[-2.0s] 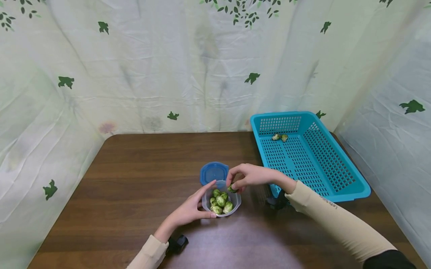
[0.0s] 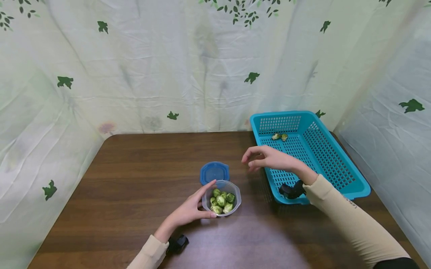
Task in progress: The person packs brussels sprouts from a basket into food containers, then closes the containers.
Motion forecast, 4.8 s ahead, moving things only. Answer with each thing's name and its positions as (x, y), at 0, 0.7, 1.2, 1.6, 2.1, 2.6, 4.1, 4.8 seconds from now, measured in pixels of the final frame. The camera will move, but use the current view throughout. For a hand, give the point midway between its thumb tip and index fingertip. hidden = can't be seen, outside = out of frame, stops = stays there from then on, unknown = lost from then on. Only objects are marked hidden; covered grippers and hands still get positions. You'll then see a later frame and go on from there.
right hand: (239, 164) (250, 154) (260, 145) (269, 138) (276, 133) (280, 131) (277, 138) (277, 136)

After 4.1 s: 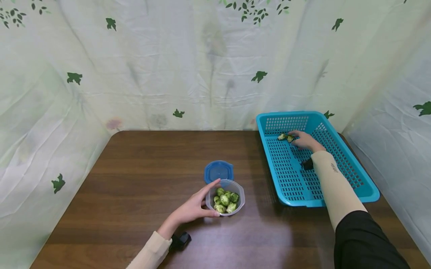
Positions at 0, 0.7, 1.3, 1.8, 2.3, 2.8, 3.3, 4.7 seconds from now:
light green brussels sprout: (290, 138) (291, 139) (291, 138) (289, 139) (285, 143) (274, 149) (257, 161) (233, 184)
right hand: (284, 138) (283, 137) (283, 135) (280, 136) (277, 140) (266, 147) (249, 160) (224, 184)

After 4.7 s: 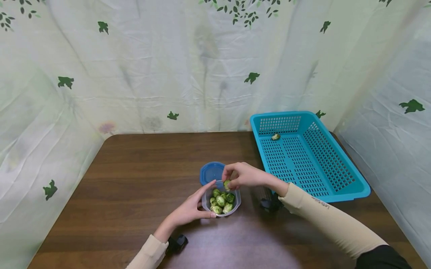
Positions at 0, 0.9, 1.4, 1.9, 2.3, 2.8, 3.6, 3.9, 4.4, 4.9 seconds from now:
right hand: (219, 185) (223, 182) (231, 166) (242, 156) (248, 152) (255, 145) (266, 134) (270, 132) (273, 133) (273, 135)

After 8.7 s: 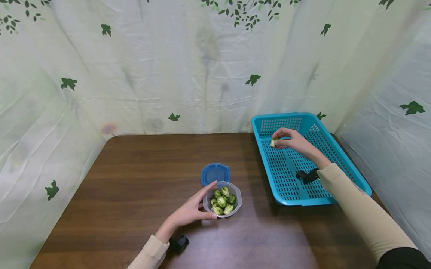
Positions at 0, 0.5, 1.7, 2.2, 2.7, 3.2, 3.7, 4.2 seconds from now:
pale-stemmed brussels sprout: (274, 143) (261, 153) (240, 183) (232, 195) (228, 202) (225, 210) stops
right hand: (267, 140) (254, 151) (233, 181) (224, 194) (220, 200) (221, 197) (223, 184) (225, 175)

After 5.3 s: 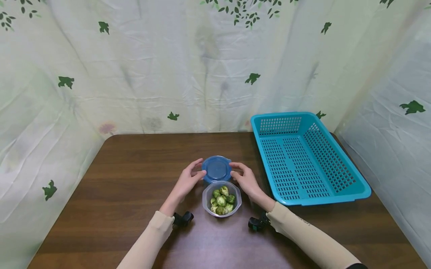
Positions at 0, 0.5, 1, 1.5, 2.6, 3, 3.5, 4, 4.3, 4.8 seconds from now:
blue plastic container lid: (217, 169) (218, 164) (219, 169) (221, 181) (222, 198) stops
left hand: (198, 165) (198, 161) (199, 165) (202, 176) (204, 194) (206, 196) stops
right hand: (224, 168) (226, 163) (228, 165) (227, 174) (225, 187) stops

